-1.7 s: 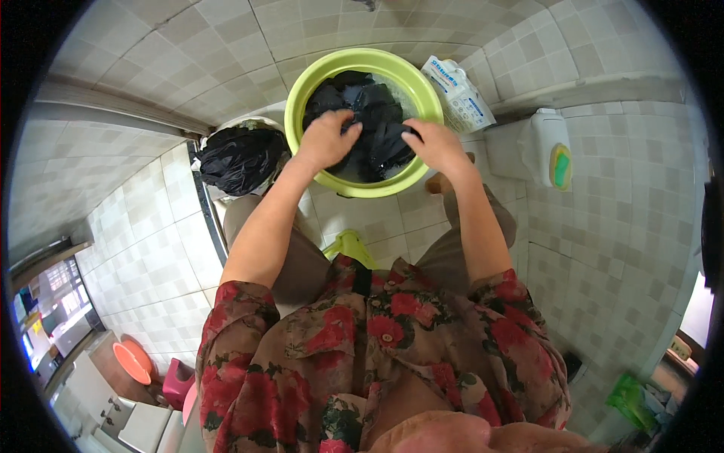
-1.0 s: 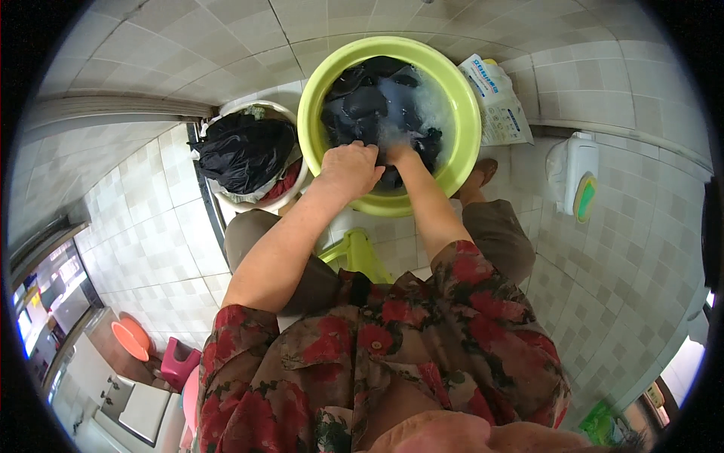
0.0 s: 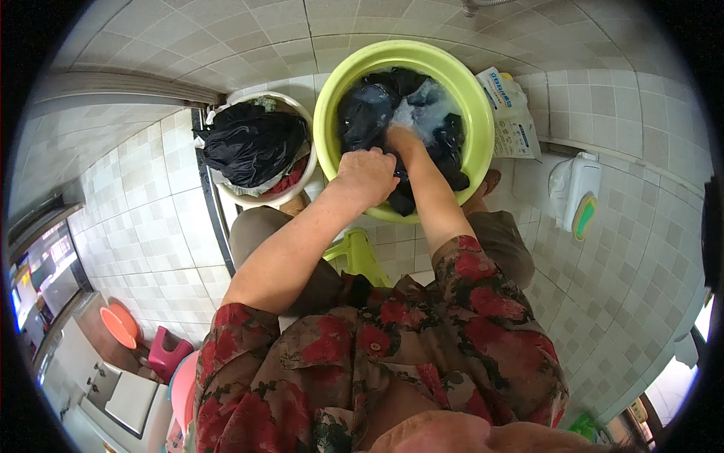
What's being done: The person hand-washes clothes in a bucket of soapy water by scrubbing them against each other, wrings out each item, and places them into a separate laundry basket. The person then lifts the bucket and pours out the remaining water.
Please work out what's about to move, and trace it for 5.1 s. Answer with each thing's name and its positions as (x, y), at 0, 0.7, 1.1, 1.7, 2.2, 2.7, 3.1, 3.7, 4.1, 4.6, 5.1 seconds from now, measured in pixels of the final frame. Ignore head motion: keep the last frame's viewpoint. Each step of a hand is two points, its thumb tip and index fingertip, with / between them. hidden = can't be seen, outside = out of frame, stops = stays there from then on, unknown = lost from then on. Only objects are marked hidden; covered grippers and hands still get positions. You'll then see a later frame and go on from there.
dark charcoal trousers: (396, 134) (430, 146) (465, 143) (412, 133) (440, 118) (407, 137) (420, 135) (480, 165) (476, 169) (435, 157) (470, 169)
left hand: (395, 181)/(382, 166) (397, 147)/(385, 123) (413, 121)/(418, 102) (371, 87)/(376, 66) (404, 105)/(411, 76) (420, 202)/(441, 189) (416, 188)/(438, 175) (435, 166)/(419, 144) (385, 116)/(397, 74) (433, 129)/(437, 115) (378, 80)/(377, 50)
right hand: (389, 139)/(389, 135) (472, 140)/(472, 125) (530, 146)/(523, 132) (438, 156)/(446, 140) (488, 151)/(500, 122) (430, 137)/(445, 124) (462, 141)/(466, 123) (588, 213)/(603, 204) (587, 209)/(605, 198) (413, 173)/(448, 122) (551, 175)/(581, 144)

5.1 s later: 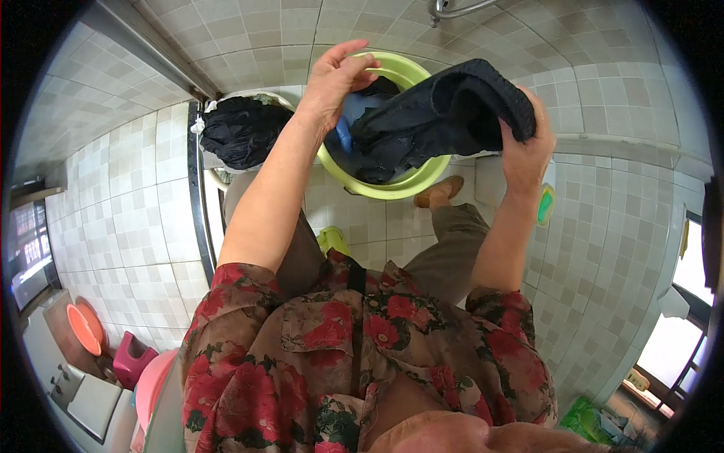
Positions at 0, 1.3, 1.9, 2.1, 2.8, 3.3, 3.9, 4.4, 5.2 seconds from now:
dark charcoal trousers: (436, 117) (383, 147) (414, 123) (470, 110) (403, 107) (393, 118) (467, 106) (433, 107) (436, 122)
left hand: (372, 60)/(371, 46) (374, 94)/(371, 86) (370, 119)/(366, 95) (387, 139)/(376, 83) (362, 99)/(358, 92) (425, 138)/(415, 113) (387, 79)/(413, 108) (396, 87)/(411, 90) (436, 147)/(422, 117)
right hand: (495, 118)/(509, 86) (377, 149)/(373, 140) (463, 110)/(468, 93) (545, 96)/(555, 78) (441, 110)/(455, 94) (401, 130)/(411, 119) (479, 125)/(503, 105) (480, 106)/(456, 99) (456, 84)/(437, 85)

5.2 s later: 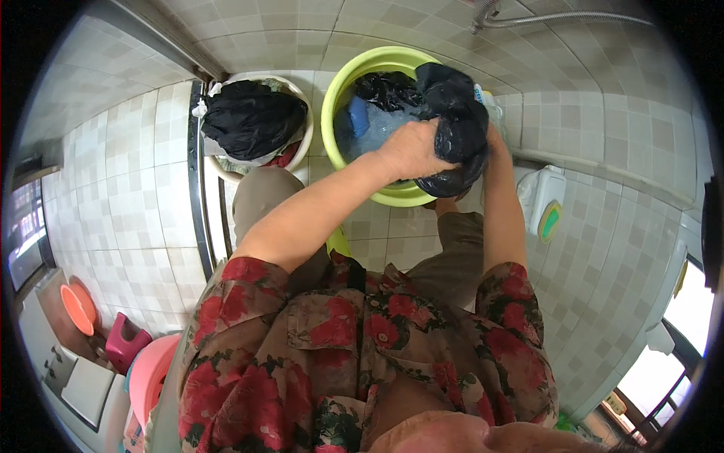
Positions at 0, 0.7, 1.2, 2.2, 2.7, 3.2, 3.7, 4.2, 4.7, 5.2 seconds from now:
dark charcoal trousers: (456, 130) (457, 141) (287, 73) (265, 117) (251, 117) stops
black garment with white logo: (387, 91) (387, 91) (387, 91) (387, 91) (387, 91) (400, 114) (409, 141) (413, 120) (414, 126) (453, 125)
left hand: (457, 164)/(445, 128) (444, 164)/(430, 137) (229, 53)/(247, 59) (222, 103)/(199, 92) (404, 112)/(398, 105) (398, 113)/(391, 109) (400, 96)/(413, 108) (393, 79)/(400, 69) (389, 64)/(393, 51) (393, 63)/(390, 37)
right hand: (482, 93)/(461, 90) (472, 124)/(460, 124) (376, 40)/(355, 51) (424, 154)/(425, 148) (419, 138)/(423, 119) (371, 143)/(372, 139) (431, 109)/(422, 102) (444, 142)/(442, 140) (465, 143)/(459, 140) (545, 139)/(539, 133)

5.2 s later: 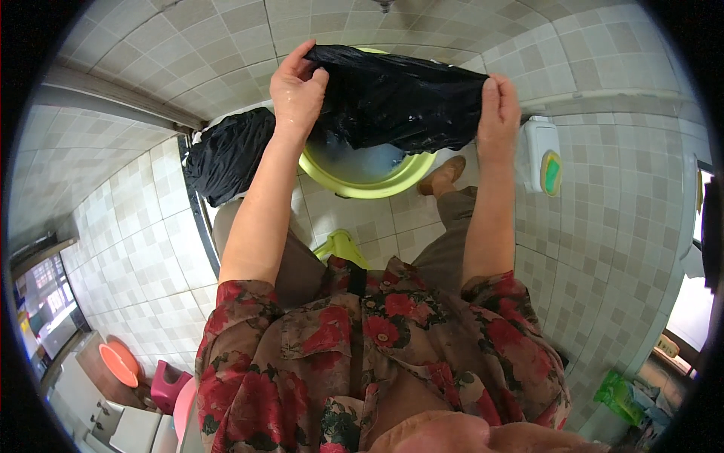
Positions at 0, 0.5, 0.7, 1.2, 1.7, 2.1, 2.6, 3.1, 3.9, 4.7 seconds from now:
black garment with white logo: (394, 102) (394, 95) (381, 104) (363, 134) (378, 131) (385, 105) (391, 82) (396, 108) (394, 111) (396, 90)
left hand: (322, 67)/(314, 46) (310, 52)/(307, 48) (310, 56)/(311, 54) (335, 123)/(329, 110) (338, 108)/(330, 97) (347, 137)/(345, 99) (364, 83)/(361, 69) (395, 114)/(386, 96) (385, 89)/(379, 89) (368, 79)/(372, 86)
right hand: (489, 81)/(483, 78) (487, 67)/(485, 68) (462, 84)/(465, 87) (387, 126)/(391, 114) (366, 173)/(364, 166) (418, 113)/(421, 91) (454, 103)/(455, 85) (396, 117)/(407, 95) (415, 86)/(408, 83) (435, 58)/(437, 60)

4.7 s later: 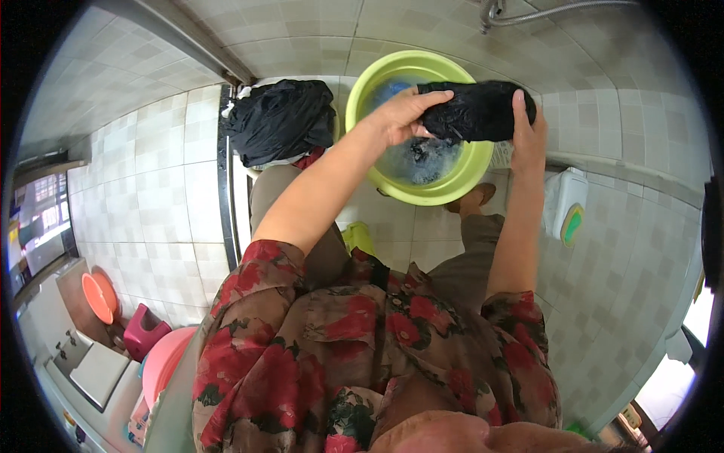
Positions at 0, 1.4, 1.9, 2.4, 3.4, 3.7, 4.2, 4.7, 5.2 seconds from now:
black garment with white logo: (475, 111) (285, 112) stops
blue garment: (393, 94) (393, 94) (393, 94) (393, 94) (412, 110) (437, 126) (404, 142) (443, 136) (474, 126)
small black garment: (428, 156) (450, 132) (444, 138) (435, 137) (456, 161) stops
left hand: (452, 91)/(448, 98) (271, 152)/(261, 140) (393, 89)/(388, 85) (407, 101)/(399, 94) (417, 101)/(424, 102) (429, 99)/(431, 102) (425, 189)/(434, 188) (420, 143)/(409, 138) (428, 103)/(422, 96)
right hand: (518, 94)/(514, 95) (410, 154)/(413, 149) (438, 136)/(442, 123) (390, 149)/(388, 136) (430, 108)/(433, 115) (452, 135)/(452, 139) (416, 146)/(424, 147) (488, 117)/(476, 119) (565, 129)/(552, 114)

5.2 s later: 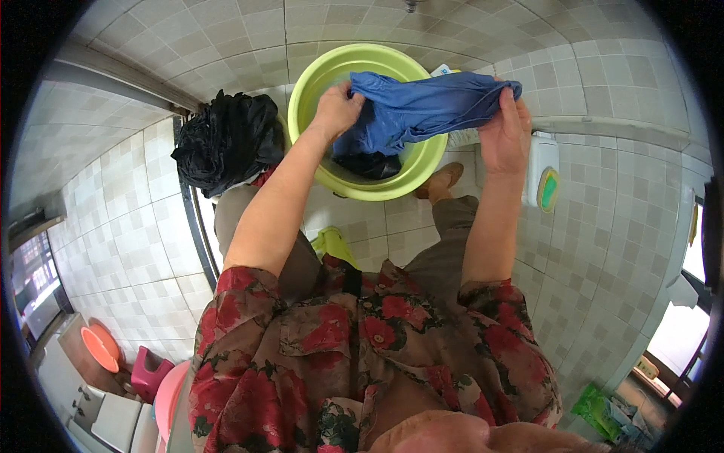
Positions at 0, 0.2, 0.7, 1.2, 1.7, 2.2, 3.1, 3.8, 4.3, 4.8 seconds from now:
blue garment: (413, 109) (410, 102) (340, 108) (343, 86) (372, 96) (408, 91) (451, 105) (368, 115) (357, 114) (362, 126)
left hand: (366, 96)/(360, 90) (344, 82)/(340, 81) (327, 68)/(337, 73) (323, 52)/(336, 60) (333, 45)/(324, 55) (409, 136)/(394, 83) (402, 123)/(400, 90) (348, 89)/(339, 77) (343, 108)/(332, 98) (341, 97)/(329, 90)
right hand: (510, 91)/(492, 77) (504, 95)/(490, 84) (366, 136)/(382, 120) (344, 120)/(350, 124) (430, 102)/(425, 93) (444, 62)/(438, 54) (512, 68)/(504, 60) (374, 123)/(374, 98) (320, 137)/(325, 125) (376, 109)/(383, 112)

